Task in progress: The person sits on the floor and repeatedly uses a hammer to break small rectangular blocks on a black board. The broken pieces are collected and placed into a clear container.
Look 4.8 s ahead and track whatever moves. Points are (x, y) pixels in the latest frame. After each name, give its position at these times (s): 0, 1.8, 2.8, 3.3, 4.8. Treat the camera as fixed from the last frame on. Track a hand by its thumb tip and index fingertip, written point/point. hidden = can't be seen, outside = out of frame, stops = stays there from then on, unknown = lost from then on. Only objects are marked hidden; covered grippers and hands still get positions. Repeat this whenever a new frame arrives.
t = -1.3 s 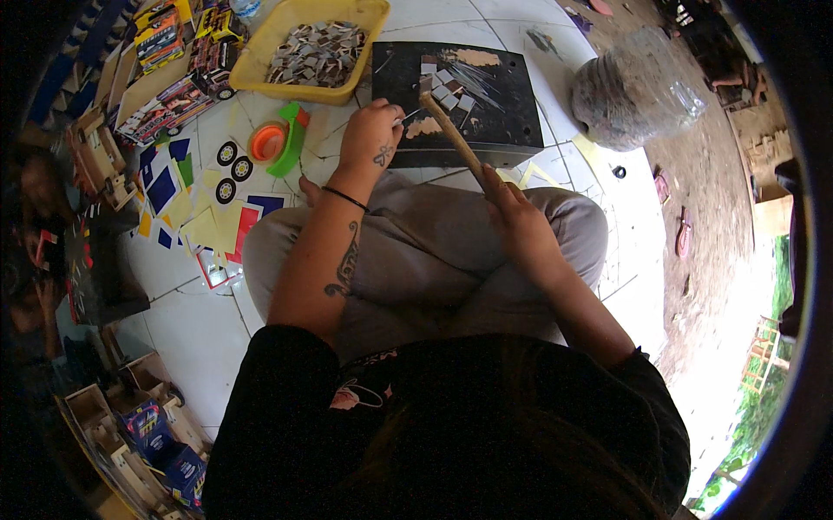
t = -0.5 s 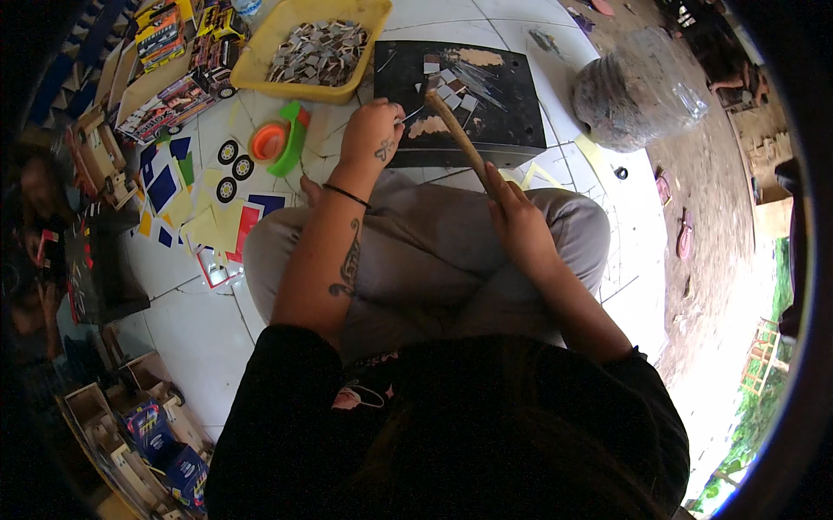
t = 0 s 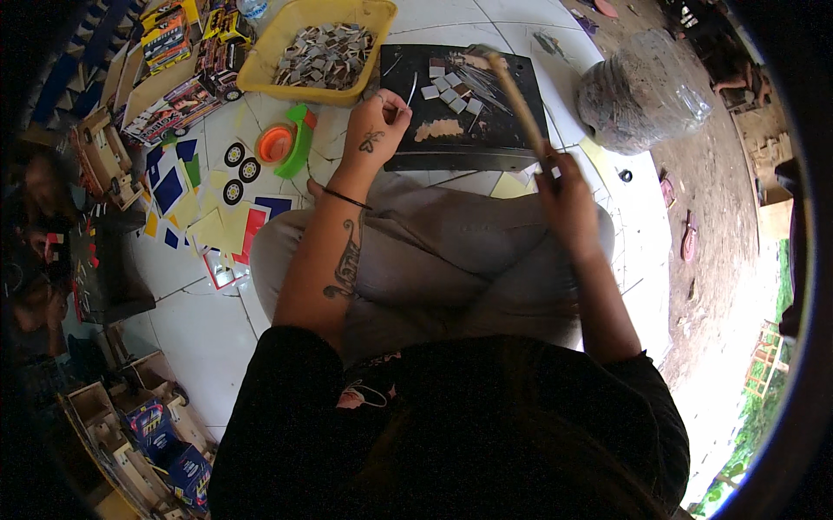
wooden-handled hammer: (527, 120) (547, 121) (547, 121) (547, 121) (539, 121)
bent thin metal pin: (413, 88) (392, 68) stops
small grey square block: hidden (442, 112) (449, 105) (451, 102) (425, 99)
left hand: (408, 112)/(403, 108) (445, 116)/(443, 109) (449, 105)/(457, 121) (449, 101)/(460, 121) (428, 105)/(423, 101)
right hand: (541, 171)/(548, 138) (467, 87)/(460, 83) (465, 82)/(458, 86) (462, 88)/(458, 97) (560, 159)/(564, 122)

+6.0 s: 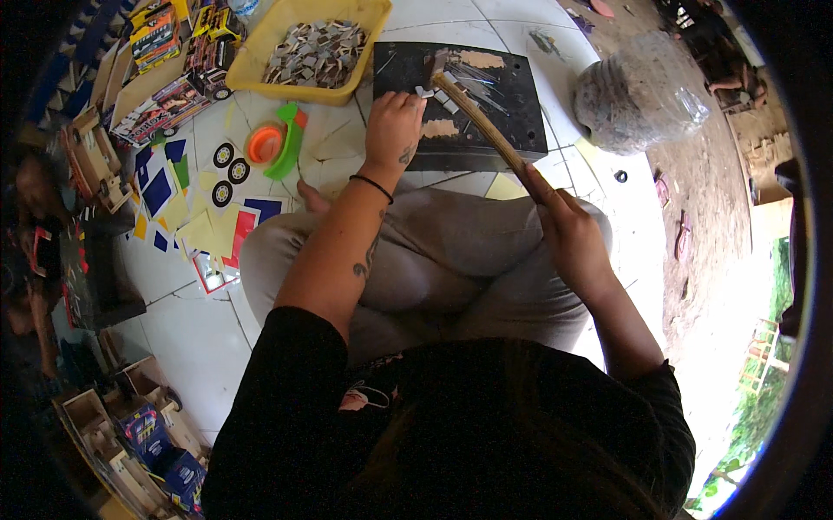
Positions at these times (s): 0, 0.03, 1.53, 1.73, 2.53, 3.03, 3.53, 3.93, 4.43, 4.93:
wooden-handled hammer: (495, 135) (495, 131) (542, 107) (544, 110) (544, 110) (544, 110) (544, 110) (544, 110) (541, 107) (515, 131)
small grey square block: hidden hidden (421, 92) (423, 88) (430, 110) (430, 111) (431, 111) stops
thin metal pin: hidden hidden hidden hidden (456, 89) (437, 99) (435, 100) hidden hidden hidden
left hand: (424, 103)/(414, 106) (425, 103)/(414, 106) (364, 56)/(344, 35) (421, 93)/(416, 76) (430, 114)/(426, 107) (431, 116)/(423, 108) (432, 112)/(423, 108) (435, 106)/(432, 102) stops
right hand: (545, 214)/(533, 162) (546, 212)/(537, 159) (541, 124)/(545, 102) (487, 108)/(495, 98) (471, 74)/(471, 72) (441, 94)/(444, 91) (440, 97)/(440, 92) (495, 101)/(497, 74) (575, 170)/(570, 147) (552, 215)/(554, 179)

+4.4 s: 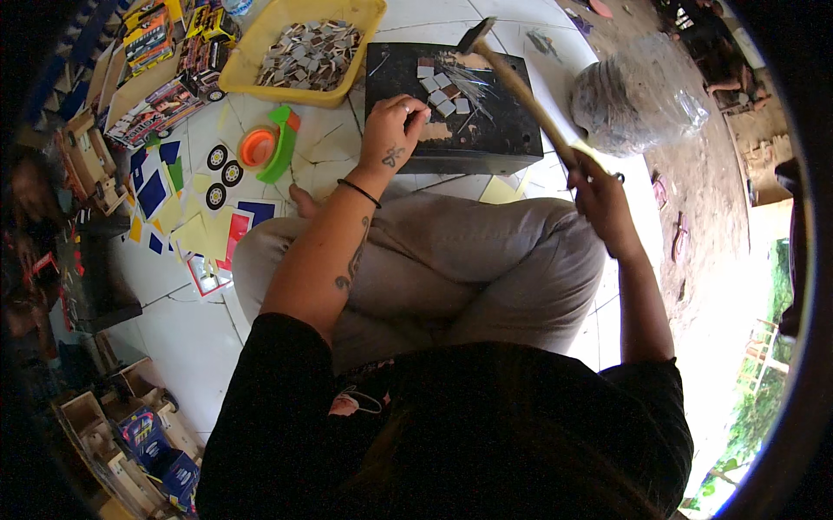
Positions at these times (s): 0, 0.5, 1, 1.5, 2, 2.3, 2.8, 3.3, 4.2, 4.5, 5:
wooden-handled hammer: (536, 114) (509, 141) (505, 143) (498, 154) (546, 116) stops
small grey square block: (426, 110) (426, 111) (426, 112) (427, 111) (384, 88) hidden hidden hidden hidden hidden hidden
small grey square block: hidden hidden hidden hidden hidden (424, 74) (416, 83) (407, 114) (419, 119) stops
left hand: (425, 111)/(422, 109) (426, 111)/(421, 111) (426, 114)/(422, 114) (426, 113)/(421, 112) (385, 80)/(377, 74) (383, 50)/(363, 35) (421, 90)/(411, 82) (410, 120)/(404, 112) (416, 126)/(411, 117) stops
right hand: (571, 179)/(566, 155) (546, 227)/(548, 190) (551, 220)/(551, 185) (548, 216)/(547, 185) (565, 151)/(567, 132) (508, 124)/(511, 108) (468, 107)/(478, 102) (485, 103)/(489, 101) (450, 98)/(446, 94) (431, 97)/(428, 97) (427, 104)/(430, 102)

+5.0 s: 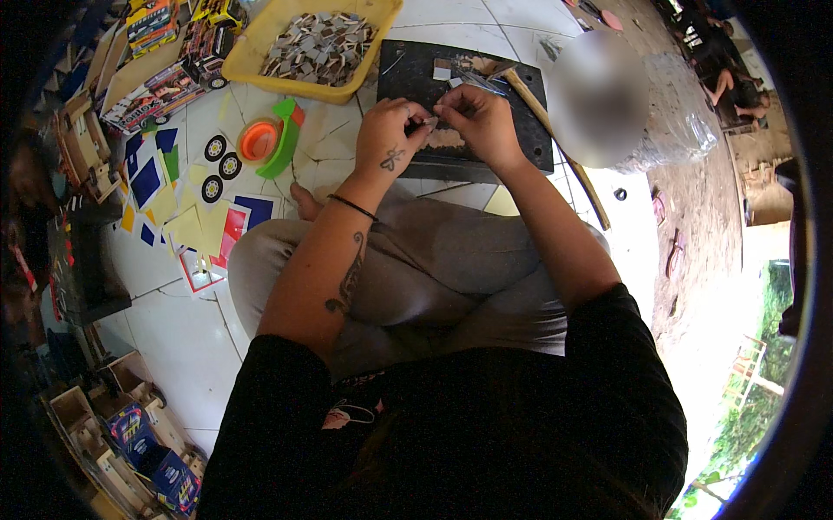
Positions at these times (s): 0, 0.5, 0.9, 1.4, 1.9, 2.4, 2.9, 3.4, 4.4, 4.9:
wooden-handled hammer: (553, 135) (553, 135) (553, 135) (547, 130) (513, 149) (512, 151) (513, 147) (517, 137) (558, 135) (558, 135)
small grey square block: hidden hidden hidden hidden hidden hidden hidden hidden (440, 75) (422, 100)
left hand: (428, 128)/(422, 121) (428, 126)/(422, 115) (435, 115)/(429, 113) (435, 115)/(427, 114) (436, 115)/(428, 115) (436, 116)/(427, 117) (435, 116)/(426, 117) (435, 117)/(427, 117) (436, 84)/(440, 66) (427, 105)/(424, 97)
right hand: (440, 108)/(444, 106) (440, 113)/(441, 109) (512, 120)/(518, 87) (578, 202)/(575, 171) (562, 235)/(560, 186) (563, 232)/(563, 182) (562, 231)/(559, 183) (565, 224)/(564, 176) (500, 126)/(507, 113) (499, 103)/(501, 104)

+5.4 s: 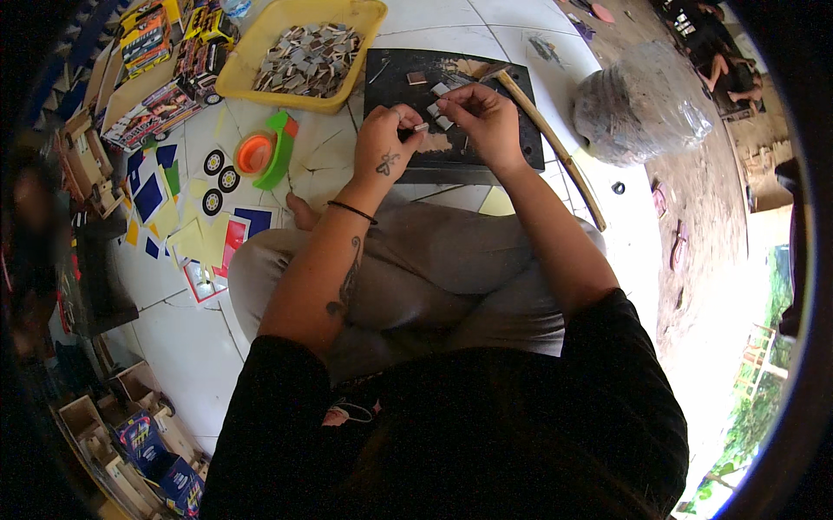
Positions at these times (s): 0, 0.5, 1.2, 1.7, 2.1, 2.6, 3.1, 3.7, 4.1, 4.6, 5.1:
wooden-handled hammer: (549, 136) (549, 136) (549, 136) (569, 119) (495, 168) (498, 168) (559, 126) (548, 139) stops
small grey square block: (422, 127) (423, 127) (425, 118) (426, 124) (425, 123) (426, 123) (425, 128) (452, 119) (451, 115) (450, 119) (423, 125)
thin metal pin: (435, 113) (427, 118) (429, 112) hidden hidden hidden hidden (451, 110) (456, 115) (455, 112) (427, 116)
left hand: (420, 134)/(415, 124) (423, 135)/(414, 121) (424, 126)/(420, 119) (426, 126)/(420, 122) (423, 123)/(419, 121) (423, 124)/(420, 122) (426, 127)/(421, 122) (451, 126)/(450, 122) (450, 120)/(459, 139) (446, 126)/(455, 144) (427, 135)/(420, 120)
right hand: (441, 106)/(444, 103) (432, 116)/(431, 111) (443, 119)/(440, 98) (582, 172)/(584, 148) (543, 247)/(539, 199) (539, 239)/(541, 189) (576, 168)/(580, 150) (456, 104)/(458, 101) (456, 104)/(452, 108) (458, 105)/(453, 119) (432, 113)/(436, 109)

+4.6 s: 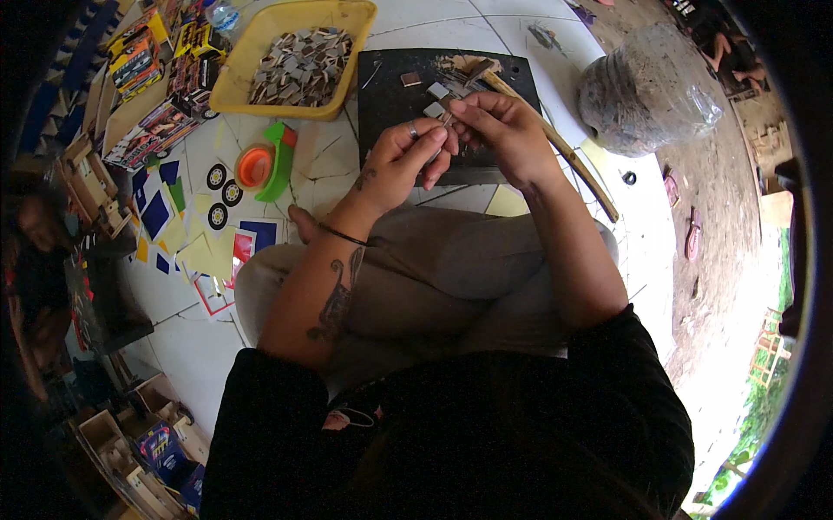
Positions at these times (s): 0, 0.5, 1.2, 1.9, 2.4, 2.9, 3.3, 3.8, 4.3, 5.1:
wooden-handled hammer: (552, 135) (552, 135) (547, 129) (497, 180) (497, 165) (553, 114) (551, 125) stops
small grey square block: (446, 122) (422, 127) (422, 123) (422, 126) (423, 121) (405, 117) hidden hidden hidden hidden
small brown and grey square block: (411, 79) (411, 79) (411, 79) (411, 79) (411, 79) (411, 79) (411, 79) (403, 108) (422, 123) (426, 124)
thin metal pin: (450, 114) (424, 118) hidden hidden hidden hidden hidden hidden hidden hidden
left hand: (442, 130)/(453, 147) (426, 137)/(418, 122) (424, 127)/(414, 129) (423, 131)/(414, 134) (423, 124)/(413, 127) (410, 119)/(403, 116) (361, 63)/(348, 37) (406, 114)/(403, 105) (423, 127)/(420, 116) (425, 131)/(420, 123)
right hand: (453, 107)/(450, 122) (429, 115)/(433, 110) (558, 158)/(561, 123) (548, 251)/(549, 204) (547, 242)/(546, 198) (577, 151)/(578, 130) (523, 139)/(526, 116) (482, 105)/(486, 106) (453, 103)/(444, 102) (435, 111)/(438, 106)

